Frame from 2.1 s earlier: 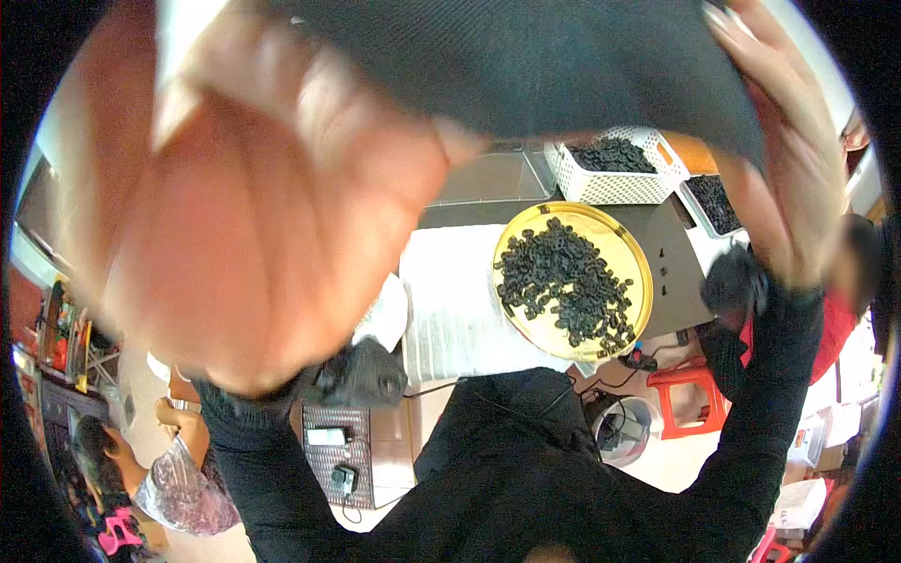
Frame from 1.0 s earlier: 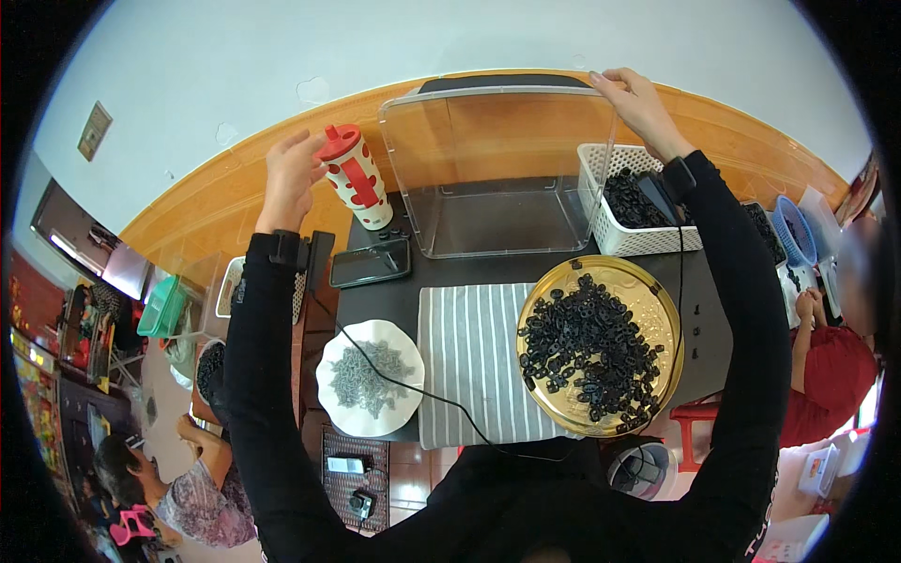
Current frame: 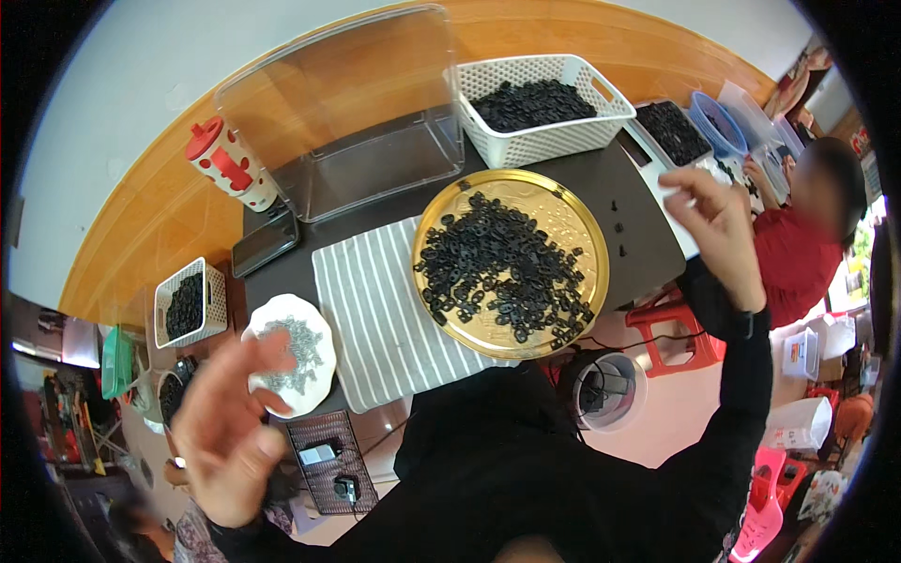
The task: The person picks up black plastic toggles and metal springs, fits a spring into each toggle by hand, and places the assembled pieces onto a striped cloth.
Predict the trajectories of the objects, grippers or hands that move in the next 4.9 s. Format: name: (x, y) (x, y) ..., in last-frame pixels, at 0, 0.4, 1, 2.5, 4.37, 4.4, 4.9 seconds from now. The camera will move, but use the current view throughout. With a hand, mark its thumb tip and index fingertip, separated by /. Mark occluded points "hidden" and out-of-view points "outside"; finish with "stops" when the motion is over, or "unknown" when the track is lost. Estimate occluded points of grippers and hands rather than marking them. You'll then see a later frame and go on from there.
small black plastic toggle plunger: hidden hidden hidden hidden (450, 352) (449, 352) (457, 335)
left hand: (274, 438)/(250, 335) (406, 376)/(404, 360) (445, 358)/(444, 344) (459, 361)/(457, 349) (450, 359)/(446, 350) (450, 358)/(446, 349) (447, 333)/(445, 324)
right hand: (671, 206)/(665, 183) (604, 314)/(603, 300) (557, 317)/(548, 312) (552, 313)/(549, 306) (520, 339)/(512, 332) (513, 344)/(503, 337) (508, 341)/(503, 332)

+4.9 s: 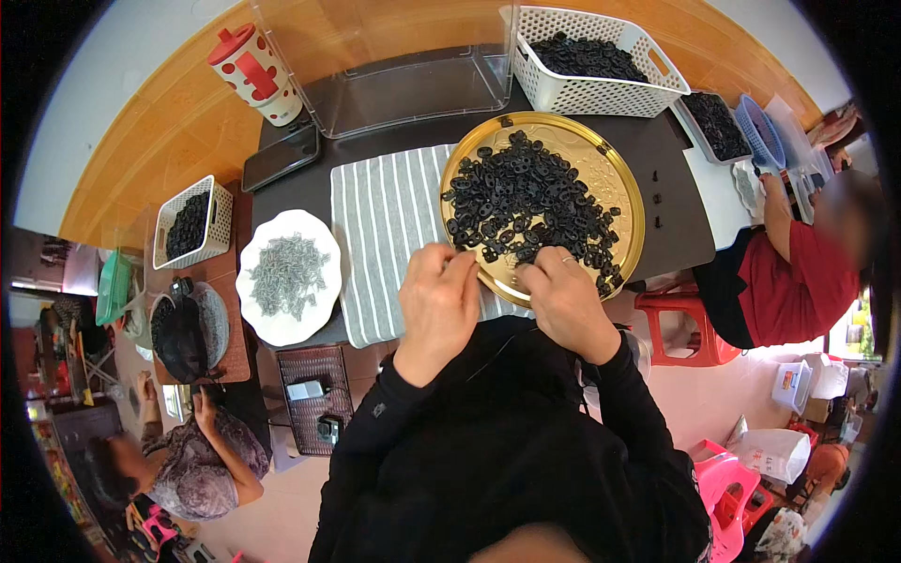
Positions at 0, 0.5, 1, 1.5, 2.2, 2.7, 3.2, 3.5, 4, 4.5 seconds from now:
small black plastic toggle plunger: (481, 275) (493, 258) (495, 286) (491, 295) (484, 292) (480, 289) (427, 281) (427, 293) (438, 301) (461, 299)
black plastic oval toggle body: hidden hidden hidden hidden hidden (488, 290) (459, 285) (457, 288) (473, 281) (464, 289)
left hand: (472, 269)/(471, 259) (486, 259)/(488, 254) (485, 292)/(499, 278) (479, 297)/(486, 275) (474, 300)/(476, 287) (474, 297)/(476, 284) (419, 285)/(421, 270) (421, 295)/(423, 279) (438, 307)/(438, 282) (460, 313)/(458, 280)
right hand: (534, 290)/(531, 279) (550, 279)/(543, 272) (519, 283)/(519, 268) (508, 289)/(504, 276) (490, 301)/(479, 295) (487, 298)/(497, 279) (504, 277)/(498, 267) (475, 291)/(472, 277) stops

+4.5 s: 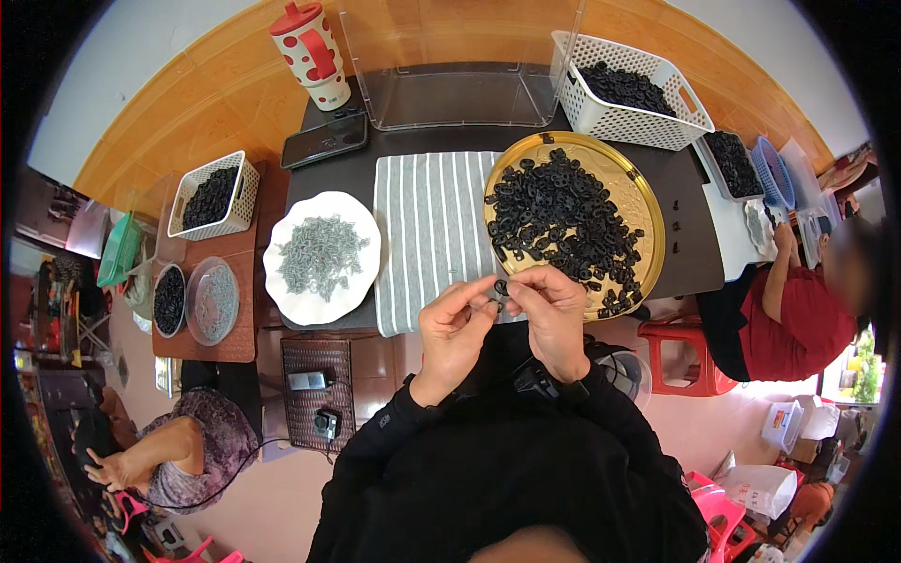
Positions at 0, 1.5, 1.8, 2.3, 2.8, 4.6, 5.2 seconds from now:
black plastic oval toggle body: (501, 287) (499, 306) (500, 307) (504, 312) (507, 311) hidden hidden
left hand: (493, 310)/(497, 278) (492, 320)/(493, 290) (493, 319)/(494, 291) (498, 323)/(500, 300) (499, 321)/(506, 301) unknown
right hand: (514, 286)/(512, 278) (504, 320)/(504, 295) (505, 319)/(504, 298) (509, 321)/(510, 304) (513, 324)/(512, 307) (556, 254)/(552, 250) (538, 334)/(534, 329)

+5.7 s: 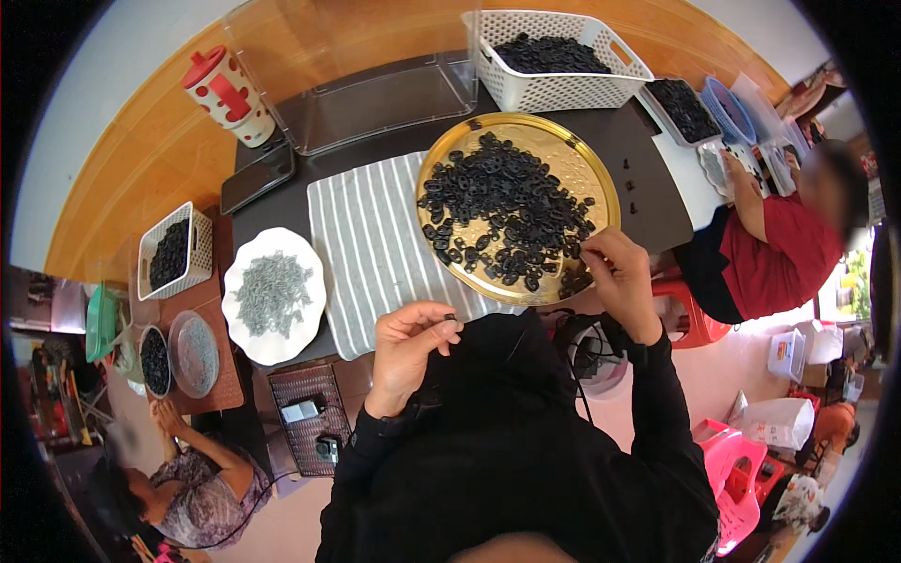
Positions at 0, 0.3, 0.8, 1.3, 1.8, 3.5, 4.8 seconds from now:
small black plastic toggle plunger: (450, 318) (481, 323) (481, 319) (479, 317) (481, 316) (517, 270) (503, 292)
left hand: (451, 325)/(454, 310) (478, 322)/(480, 312) (479, 320)/(482, 312) (476, 319)/(478, 313) (477, 316)/(479, 310) (513, 268)/(517, 273) (493, 298)/(507, 281)
right hand: (585, 257)/(585, 250) (558, 278)/(556, 277) (555, 276)/(553, 272) (555, 270)/(552, 264) (541, 279)/(537, 270) (532, 267)/(537, 254) (518, 290)/(513, 268)

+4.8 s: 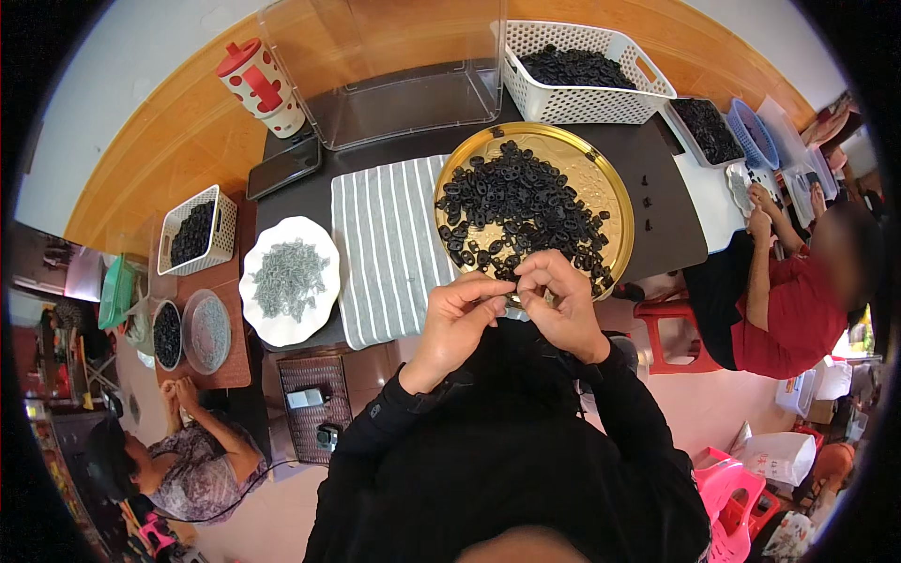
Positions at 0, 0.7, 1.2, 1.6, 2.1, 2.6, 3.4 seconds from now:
small black plastic toggle plunger: (510, 296) (504, 301) (501, 302) (464, 297) (467, 301) stops
black plastic oval toggle body: hidden hidden hidden hidden hidden (516, 265) (484, 285)
left hand: (499, 302)/(514, 286) (496, 307)/(507, 287) (494, 305)/(505, 290) (456, 296)/(462, 285) (458, 300)/(463, 288) stops
right hand: (525, 295)/(521, 273) (520, 302)/(511, 281) (524, 298)/(516, 278) (524, 271)/(522, 260) (525, 271)/(523, 258) (515, 274)/(512, 261) (492, 295)/(482, 269)

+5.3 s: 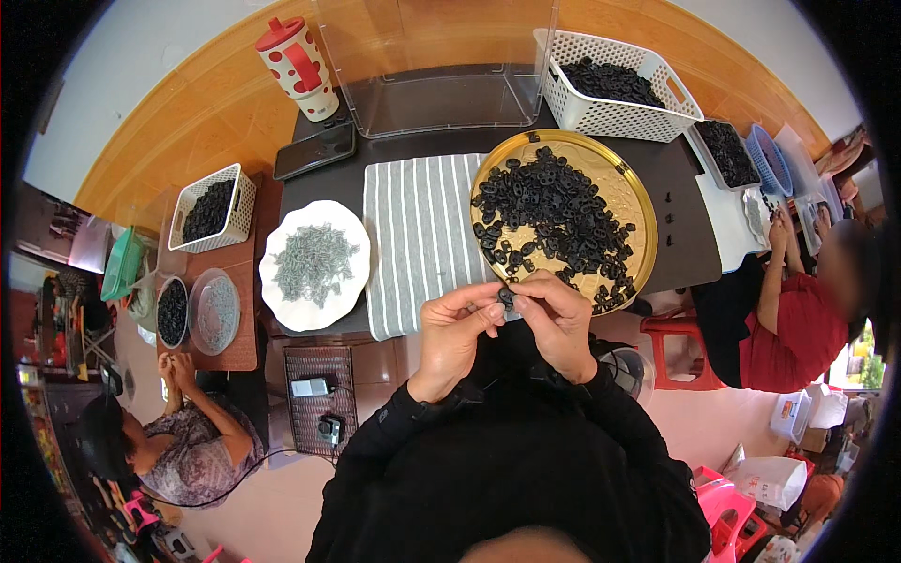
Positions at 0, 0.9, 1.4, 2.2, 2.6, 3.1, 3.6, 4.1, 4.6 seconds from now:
small black plastic toggle plunger: (503, 301) (505, 300) (506, 302) (511, 309) (512, 314) (520, 311) hidden hidden hidden
black plastic oval toggle body: (507, 294) (507, 295) (507, 298) (513, 306) (513, 312) (523, 309) hidden hidden hidden
left hand: (498, 308)/(498, 283) (495, 308)/(498, 281) (495, 308)/(499, 284) (504, 316)/(510, 295) (505, 320)/(509, 300) (508, 323)/(514, 300) (475, 306)/(480, 287) (477, 299)/(482, 284) (473, 323)/(481, 307)
right hand: (517, 301)/(512, 285) (512, 307)/(509, 282) (513, 313)/(509, 286) (516, 315)/(517, 291) (516, 319)/(518, 296) (531, 316)/(528, 299) (601, 168)/(593, 162) (535, 262)/(532, 256) (529, 270)/(523, 260)

